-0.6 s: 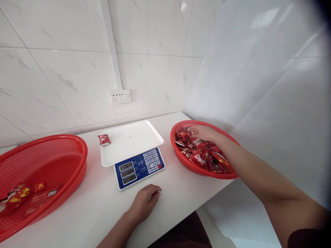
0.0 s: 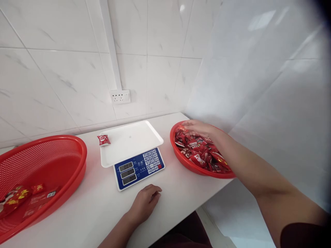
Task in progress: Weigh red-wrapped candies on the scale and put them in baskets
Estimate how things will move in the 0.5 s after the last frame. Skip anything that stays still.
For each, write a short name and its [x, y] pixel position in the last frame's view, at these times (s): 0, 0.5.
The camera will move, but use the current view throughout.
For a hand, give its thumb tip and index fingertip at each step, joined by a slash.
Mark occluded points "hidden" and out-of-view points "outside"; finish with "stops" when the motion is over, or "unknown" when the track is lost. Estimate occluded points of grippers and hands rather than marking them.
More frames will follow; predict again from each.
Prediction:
small orange-red wrapped candy: [182, 127] [127, 145]
right hand: [182, 128]/[180, 127] [191, 141]/[187, 139]

